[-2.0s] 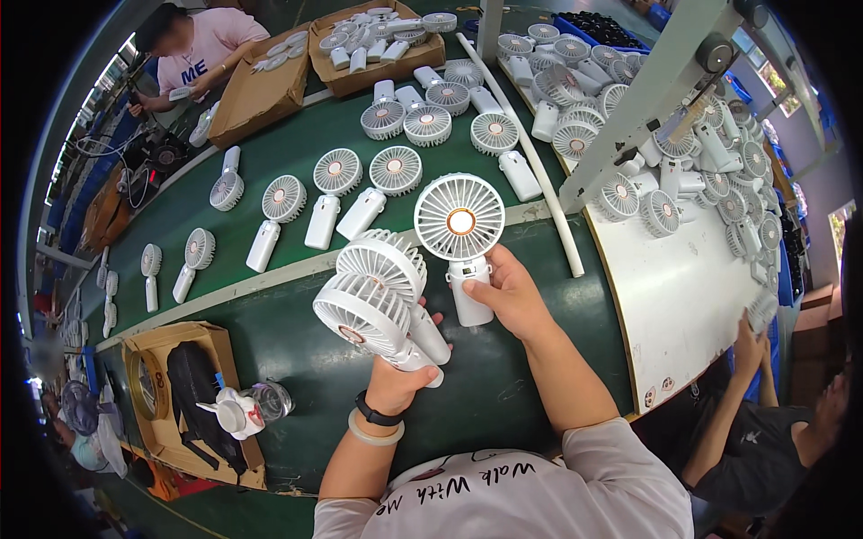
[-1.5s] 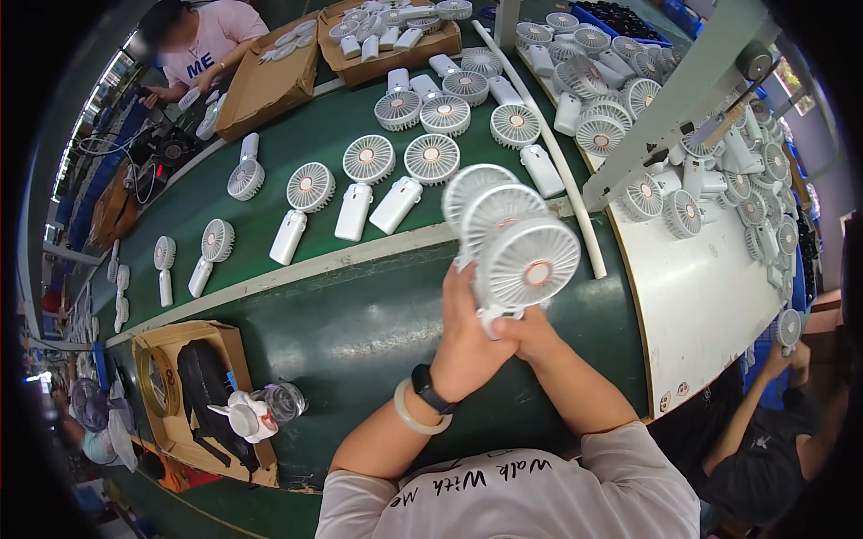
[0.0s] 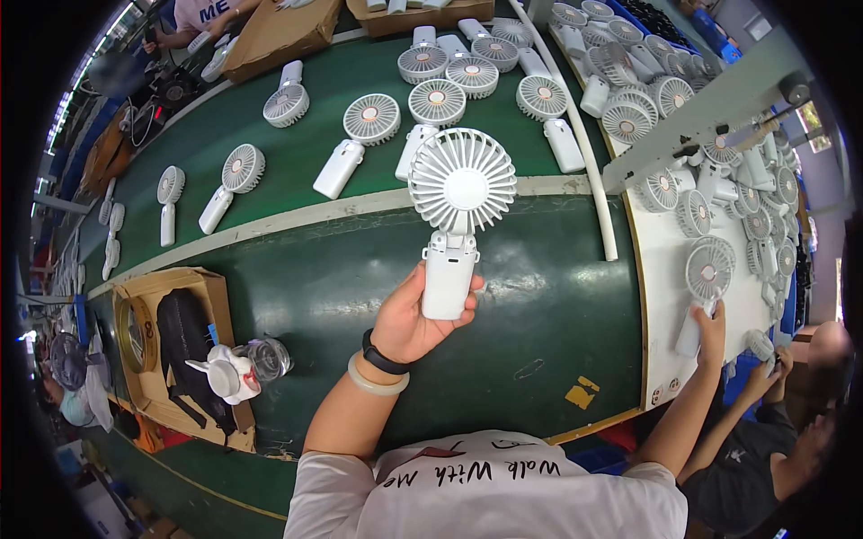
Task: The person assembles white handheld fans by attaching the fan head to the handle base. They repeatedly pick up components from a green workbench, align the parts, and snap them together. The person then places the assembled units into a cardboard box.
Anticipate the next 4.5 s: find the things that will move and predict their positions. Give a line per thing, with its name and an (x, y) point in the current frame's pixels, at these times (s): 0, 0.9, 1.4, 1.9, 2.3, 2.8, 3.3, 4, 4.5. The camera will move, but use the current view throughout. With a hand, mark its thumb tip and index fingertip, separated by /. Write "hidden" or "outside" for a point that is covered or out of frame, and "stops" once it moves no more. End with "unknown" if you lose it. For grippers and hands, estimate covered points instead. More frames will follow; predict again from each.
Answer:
white handheld fan: (456, 216) (400, 233) (402, 230) (366, 230) (357, 240) (356, 226) (361, 233) (359, 255) (529, 254)
white handheld fan: (429, 121) (420, 115) (451, 193) (419, 170) (391, 174) (339, 190) (350, 191) (367, 194) (510, 181)
white handheld fan: (357, 139) (357, 139) (357, 139) (357, 139) (357, 139) (399, 111) (411, 183) (441, 164) (487, 141)
left hand: (415, 261)/(461, 255) (407, 254)/(398, 223) (408, 256)/(398, 222) (409, 262)/(382, 233) (403, 266)/(382, 224) (378, 268)/(378, 217) (378, 281)/(385, 218) (417, 302)/(405, 228) (510, 297)/(473, 225)
right hand: (691, 310)/(709, 290) (436, 165)/(461, 133) (489, 252)/(482, 216) (447, 220)/(443, 182) (428, 228)/(419, 194) (409, 164)/(414, 130) (453, 256)/(437, 218) (455, 226)/(451, 193) (503, 304)/(483, 223)

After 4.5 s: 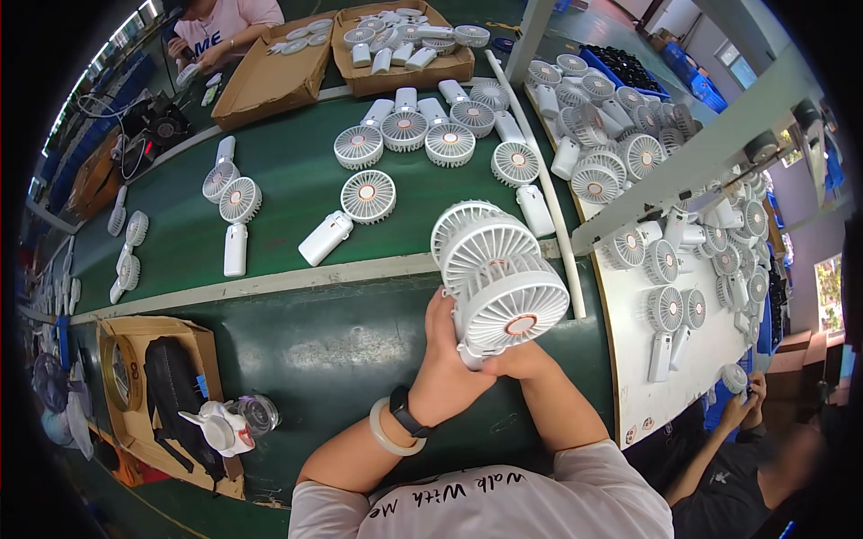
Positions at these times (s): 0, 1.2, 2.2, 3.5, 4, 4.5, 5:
white handheld fan: (506, 317) (420, 292) (366, 278) (357, 276) (372, 275) (358, 291) (349, 290)
white handheld fan: (491, 263) (630, 313) hidden hidden hidden hidden hidden
white handheld fan: (472, 229) (699, 334) hidden hidden hidden hidden hidden
white handheld fan: (351, 213) (351, 213) (461, 205) (471, 229) (455, 249) (457, 250) (399, 278)
left hand: (488, 358)/(455, 295) (425, 339)/(420, 303) (384, 310)/(371, 282) (374, 307)/(362, 278) (404, 326)/(381, 288) (407, 342)/(396, 308) (381, 345)/(395, 285)
right hand: (484, 367)/(464, 291) (658, 362)/(614, 324) (421, 235)/(423, 211) (485, 244)/(439, 252) (438, 279)/(435, 257) (440, 281)/(437, 256) (417, 328)/(411, 285)

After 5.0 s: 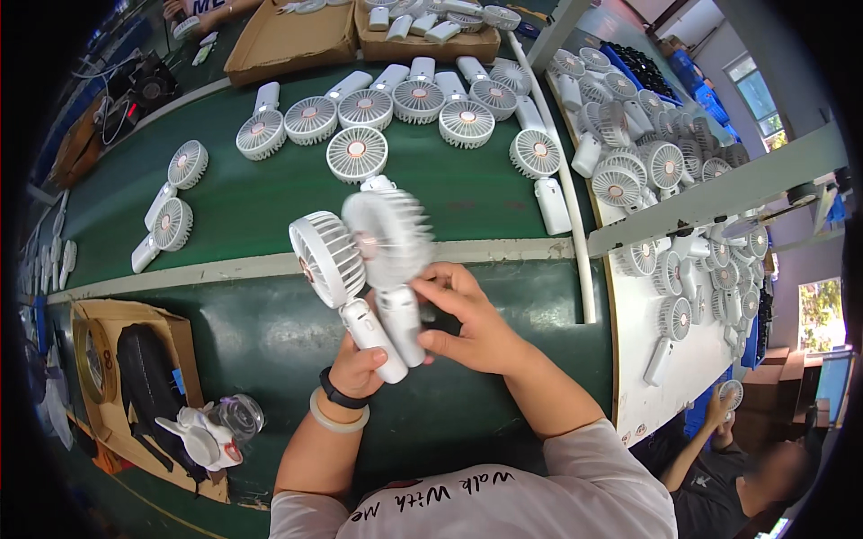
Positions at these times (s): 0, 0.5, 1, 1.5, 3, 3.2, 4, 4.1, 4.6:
white handheld fan: (344, 287) (338, 282) (329, 285) (322, 295) (290, 294) (286, 295) (303, 294) (294, 296) (300, 309)
white handheld fan: (392, 267) (378, 261) (364, 262) (355, 260) (309, 260) (302, 263) (331, 266) (320, 272) (328, 319)
white handheld fan: (542, 175) (536, 167) (499, 194) (451, 217) (329, 224) (323, 229) (361, 231) (355, 235) (381, 265)
white handheld fan: (461, 110) (461, 110) (461, 110) (461, 110) (467, 112) (464, 120) (537, 423) stops
white handheld fan: (419, 92) (419, 92) (419, 92) (419, 92) (419, 92) (419, 92) (450, 111) (450, 111) (436, 311)
left hand: (383, 355)/(396, 281) (374, 349)/(384, 282) (372, 349)/(376, 279) (380, 351)/(375, 280) (349, 336)/(349, 276) (344, 338)/(342, 279) (347, 351)/(371, 285) (335, 358)/(368, 286) (328, 384)/(381, 306)
right hand: (421, 333)/(417, 284) (521, 199)/(549, 175) (525, 230)/(476, 213) (450, 260)/(447, 229) (471, 155)/(500, 110) (467, 152)/(501, 125) (448, 149)/(468, 114) (438, 145)/(463, 110) (445, 362)/(436, 297)

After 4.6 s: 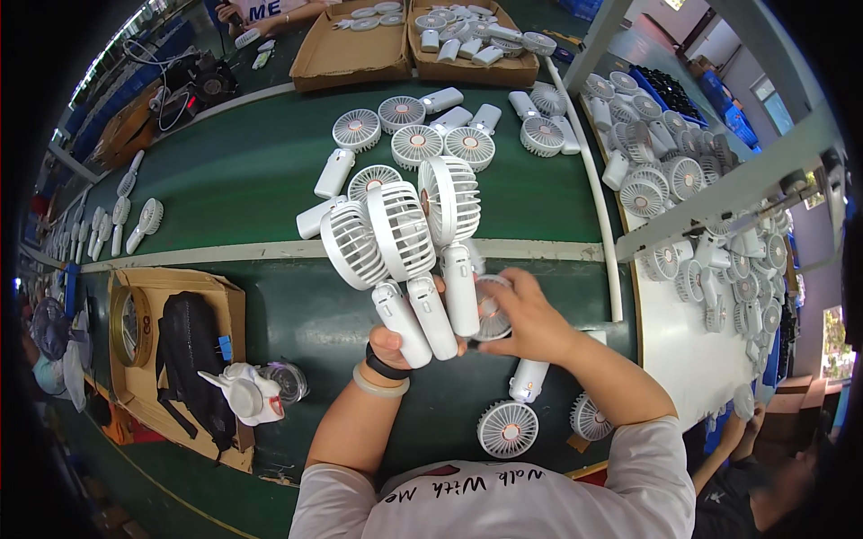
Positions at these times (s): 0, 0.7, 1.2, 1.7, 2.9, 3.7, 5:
white handheld fan: (374, 274) (500, 238) (594, 279) (659, 324) hidden hidden hidden
white handheld fan: (413, 265) (555, 260) (632, 305) (672, 332) hidden hidden hidden
white handheld fan: (453, 236) (598, 264) (667, 317) (687, 334) hidden hidden hidden
white handheld fan: (485, 296) (473, 311) (473, 311) (473, 311) (475, 269) (481, 239) (461, 282)
white handheld fan: (351, 201) (351, 201) (401, 188) (474, 275) (391, 329) (352, 312) (416, 176)
left hand: (390, 341)/(444, 279) (374, 251)/(352, 217) (369, 216)/(364, 186) (443, 326)/(478, 296) (423, 373)/(407, 314) (392, 355)/(379, 304) (397, 222)/(423, 201)
right hand: (489, 346)/(487, 285) (628, 278)/(511, 252) (689, 341)/(586, 296) (701, 340)/(684, 316) (483, 303)/(453, 290) (429, 386)/(416, 326) (491, 341)/(472, 317)

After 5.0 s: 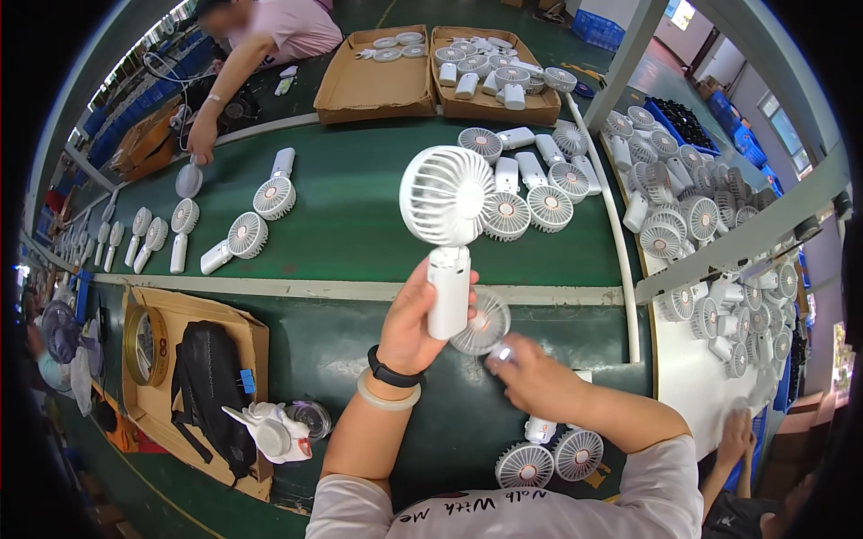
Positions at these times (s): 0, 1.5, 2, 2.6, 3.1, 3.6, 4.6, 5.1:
white handheld fan: (488, 334) (529, 231) (522, 231) (478, 247) (436, 288) (366, 371) (413, 413) (456, 393)
white handheld fan: (448, 232) (423, 250) (418, 251) (420, 260) (384, 295) (327, 358) (362, 393) (412, 389)
white handheld fan: (506, 202) (506, 202) (506, 202) (506, 202) (469, 254) (502, 307) (495, 329) (467, 333)
left hand: (428, 277)/(453, 253) (452, 290)/(441, 252) (477, 310)/(461, 273) (466, 317)/(455, 251) (417, 374)/(455, 277) (371, 425)/(396, 322) (422, 462)/(426, 356) (478, 452)/(466, 377)
right hand: (513, 386)/(494, 363) (556, 249)/(500, 246) (509, 276)/(506, 239) (501, 296)/(497, 248) (471, 290)/(468, 239) (491, 374)/(465, 307) (487, 368)/(490, 319) (454, 448)/(480, 362)

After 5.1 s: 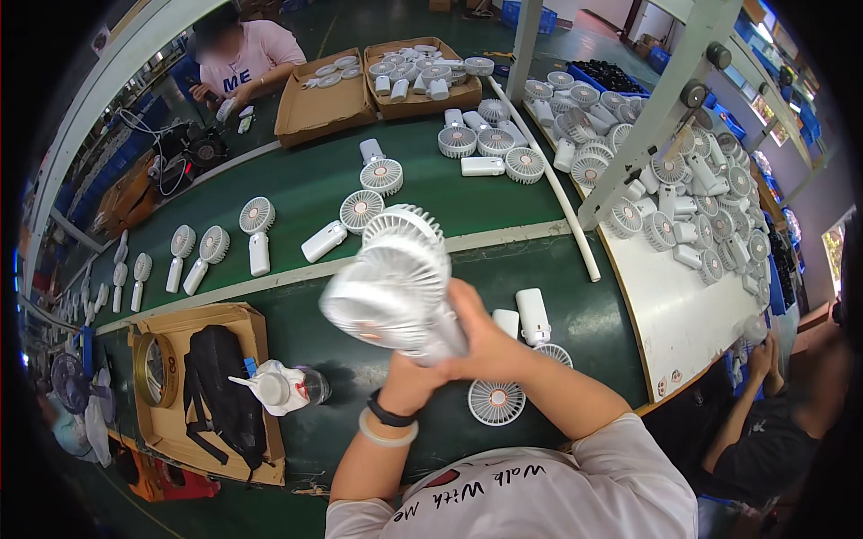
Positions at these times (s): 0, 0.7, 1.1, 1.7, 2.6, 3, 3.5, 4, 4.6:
white handheld fan: (542, 342) (542, 342) (520, 335) (501, 249) (387, 214) (402, 209) (404, 225) (414, 222) (420, 229)
white handheld fan: (405, 280) (598, 276) (618, 280) (701, 271) hidden hidden hidden hidden hidden
white handheld fan: (384, 317) (563, 266) (591, 267) (689, 275) hidden hidden hidden hidden hidden
white handheld fan: (411, 247) (640, 285) (658, 294) (713, 272) hidden hidden hidden hidden hidden
white handheld fan: (345, 224) (345, 224) (345, 224) (345, 224) (345, 224) (455, 214) (538, 228) (538, 251) (501, 266)
left hand: (454, 365)/(431, 305) (544, 350)/(562, 332) (514, 319)/(523, 298) (490, 290)/(508, 265) (389, 257)/(414, 230) (401, 257)/(421, 226) (439, 254)/(415, 231) (438, 252)/(423, 227) (412, 259)/(431, 237)
right hand: (431, 365)/(436, 283) (650, 307)/(585, 278) (661, 320)/(601, 288) (699, 265)/(691, 258) (403, 145)/(411, 124) (420, 242)/(437, 231) (539, 255)/(548, 221) (560, 255)/(532, 253) (517, 278)/(516, 244)

